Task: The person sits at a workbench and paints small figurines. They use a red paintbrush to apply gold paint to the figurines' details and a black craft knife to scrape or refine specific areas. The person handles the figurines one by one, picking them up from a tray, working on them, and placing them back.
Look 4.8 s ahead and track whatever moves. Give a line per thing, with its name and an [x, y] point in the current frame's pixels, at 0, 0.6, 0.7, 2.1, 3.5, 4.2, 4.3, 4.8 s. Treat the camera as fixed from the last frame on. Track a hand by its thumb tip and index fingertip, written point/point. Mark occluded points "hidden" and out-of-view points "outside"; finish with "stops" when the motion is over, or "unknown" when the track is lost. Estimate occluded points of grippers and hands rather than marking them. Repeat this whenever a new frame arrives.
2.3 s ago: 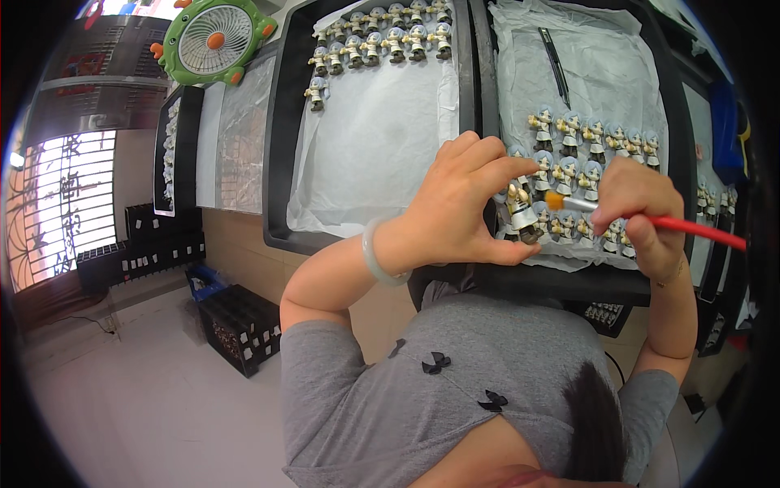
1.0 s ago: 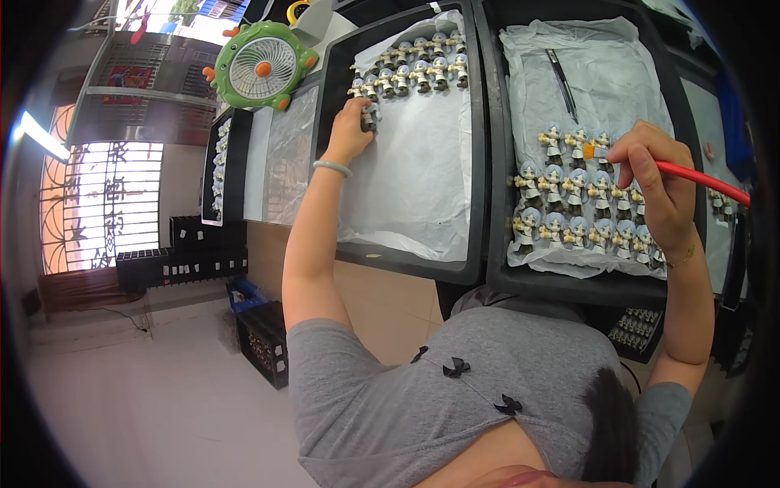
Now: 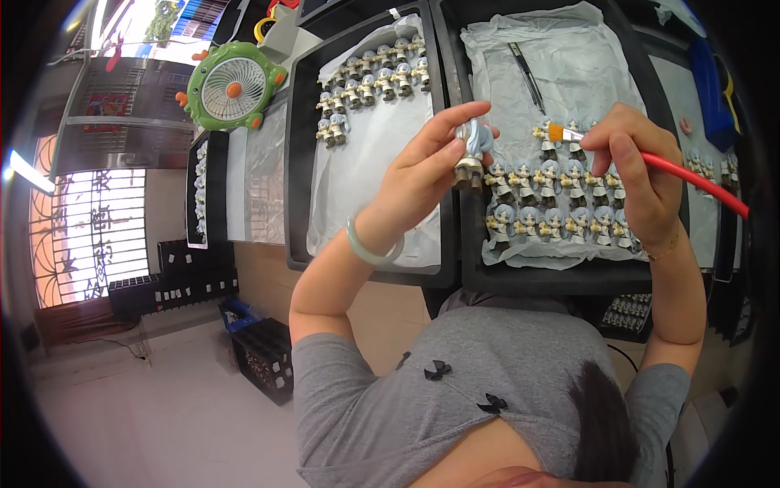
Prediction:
red paintbrush: [652, 160] [636, 160] [635, 159] [633, 138] [652, 161] [640, 153] [639, 153] [632, 157]
blue-haired figurine in white and gold: [473, 152] [468, 192] [468, 192] [357, 101] [351, 126] stops
blue-haired figurine in white and gold: [547, 139] [547, 139] [547, 139] [547, 139] [481, 157] [484, 186] [487, 188] [493, 200]
left hand: [470, 150]/[485, 103] [461, 250]/[482, 128] [461, 251]/[483, 128] [374, 119]/[354, 81] [474, 187]/[495, 110] [487, 241]/[493, 135] [488, 239]/[494, 140] [497, 229]/[502, 156]

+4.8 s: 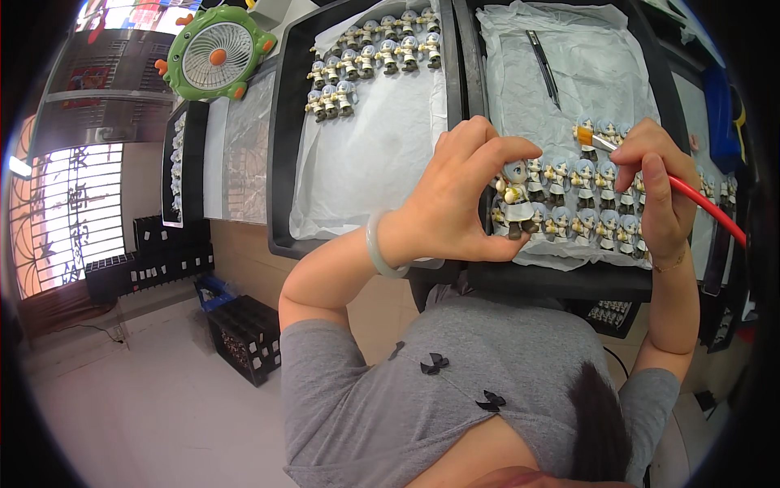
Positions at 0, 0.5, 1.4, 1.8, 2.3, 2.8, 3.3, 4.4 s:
red paintbrush: [668, 179] [665, 180] [693, 172] [697, 146] [602, 185] [641, 171] [651, 158] [624, 190]
blue-haired figurine in white and gold: [517, 199] [521, 198] [359, 92] [369, 96] [369, 96] [364, 95] [360, 95] [366, 93]
blue-haired figurine in white and gold: [587, 142] [587, 142] [587, 142] [603, 139] [573, 164] [624, 152] [632, 142] [571, 187]
left hand: [511, 227]/[529, 151] [515, 233]/[530, 155] [366, 110]/[358, 64] [583, 139]/[579, 125] [520, 128]/[514, 91] [392, 55]/[395, 32] [360, 112]/[360, 77] [536, 243]/[553, 122]
right hand: [647, 154]/[618, 161] [644, 157]/[617, 161] [679, 145]/[644, 146] [668, 110]/[636, 112] [558, 202]/[578, 140] [587, 153]/[607, 112] [600, 148]/[617, 102] [573, 190]/[607, 155]

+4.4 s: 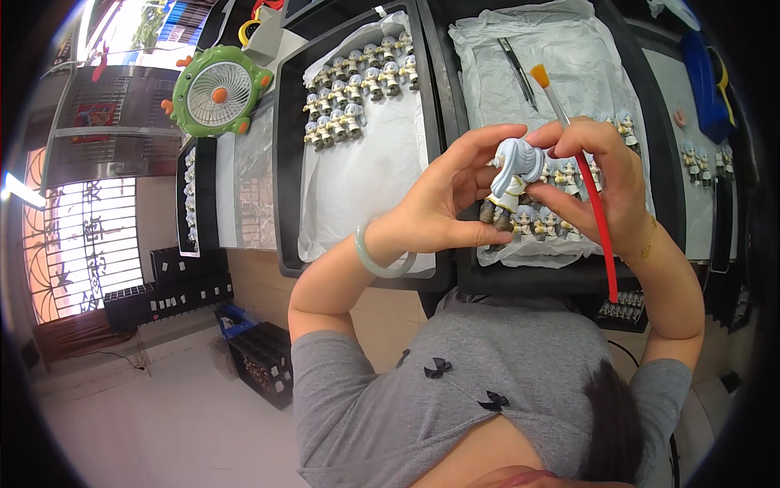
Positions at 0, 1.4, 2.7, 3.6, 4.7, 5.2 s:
red paintbrush: [587, 177] [616, 139] [643, 133] [667, 82] [643, 130] [639, 134]
blue-haired figurine in white and gold: [511, 183] [493, 193] [369, 118] stops
blue-haired figurine in white and gold: hidden hidden hidden [580, 121] [479, 189] [486, 199]
left hand: [509, 242]/[514, 126] [507, 235]/[499, 152] [374, 134]/[366, 97] [582, 117]/[579, 99] [473, 249]/[486, 115] [487, 234]/[503, 151]
right hand: [539, 186]/[561, 146] [602, 132]/[563, 134] [614, 122]/[589, 138] [630, 61]/[602, 65] [614, 119]/[587, 128] [613, 123]/[586, 132]

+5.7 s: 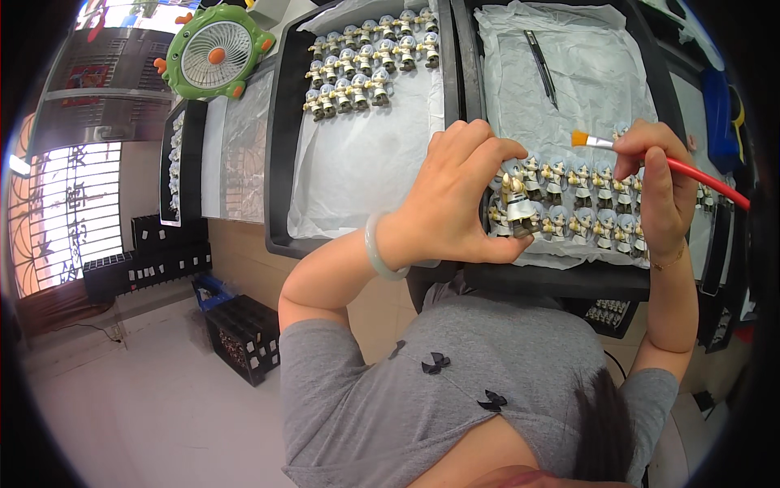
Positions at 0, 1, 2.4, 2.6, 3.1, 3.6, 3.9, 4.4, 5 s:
red paintbrush: [667, 162] [703, 139] [688, 141] [684, 141] [679, 142] [638, 204] [677, 151] [664, 131] [668, 136]
blue-haired figurine in white and gold: [517, 200] [396, 84] [399, 86] stops
blue-haired figurine in white and gold: [630, 149] [630, 149] [520, 171] [521, 175] [517, 192] [517, 191] [480, 121] [451, 99] [430, 84]
left hand: [512, 231]/[522, 156] [401, 111]/[400, 62] [502, 232]/[531, 105] [503, 231]/[525, 112] [511, 227]/[530, 149] [517, 226]/[519, 154] [485, 163]/[468, 95] [436, 106]/[436, 63] [418, 109]/[410, 64]
right hand: [652, 153]/[618, 151] [688, 120]/[655, 116] [675, 119]/[641, 118] [670, 122]/[636, 121] [663, 124]/[630, 126] [612, 215]/[587, 204] [660, 138]/[632, 148] [659, 117]/[631, 127] [658, 122]/[631, 132]

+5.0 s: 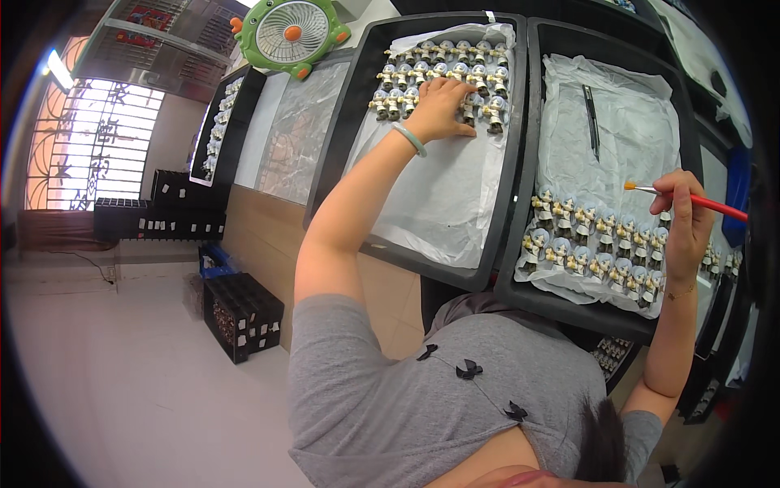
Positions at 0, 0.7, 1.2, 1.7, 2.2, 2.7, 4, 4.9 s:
red paintbrush: [687, 198] [688, 199] [687, 200] [707, 202] [707, 198] [696, 214] [685, 211] [688, 194]
blue-haired figurine in white and gold: [544, 209] [544, 209] [544, 209] [544, 209] [550, 212] [566, 178] [562, 230] [474, 122]
left hand: [475, 134]/[477, 91] [432, 128]/[430, 80] [430, 126]/[438, 91] [422, 110]/[435, 76] [545, 192]/[543, 193] [547, 163]/[571, 142] [546, 261]/[574, 194] [466, 156]/[468, 93]
right hand: [681, 185]/[658, 190] [681, 187]/[659, 191] [675, 186]/[654, 190] [687, 183]/[664, 185] [681, 180]/[658, 182] [673, 195]/[653, 199] [665, 197]/[645, 202] [695, 182]/[668, 186]

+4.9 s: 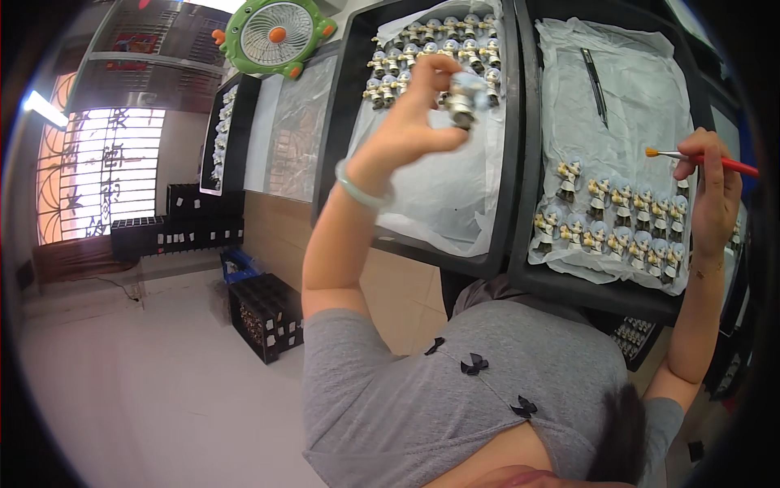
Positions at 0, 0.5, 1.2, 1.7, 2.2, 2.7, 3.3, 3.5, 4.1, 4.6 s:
red paintbrush: [704, 160] [695, 168] [706, 155] [716, 169] [709, 175] [708, 177] [702, 178] [690, 207] [702, 137] [630, 97]
blue-haired figurine in white and gold: [463, 100] [372, 125] stops
blue-haired figurine in white and gold: [568, 181] [568, 181] [572, 187] [572, 173] [573, 192] [568, 197] [565, 205] [566, 206] [566, 211] [557, 184]
left hand: [463, 136]/[456, 70] [361, 146]/[373, 112] [566, 181]/[572, 173] [569, 164]/[590, 125] [552, 247]/[590, 134] [553, 237]/[580, 152] [556, 241]/[568, 163] [560, 244]/[566, 165] [565, 246]/[558, 179] [557, 226]/[570, 148]
right hand: [711, 146]/[683, 152] [692, 154]/[666, 165] [690, 141]/[663, 144] [695, 153]/[668, 160] [681, 157]/[660, 164] [683, 162]/[662, 167] [683, 167]/[660, 172] [681, 213]/[651, 207] [682, 122]/[666, 141] [594, 95]/[606, 95]

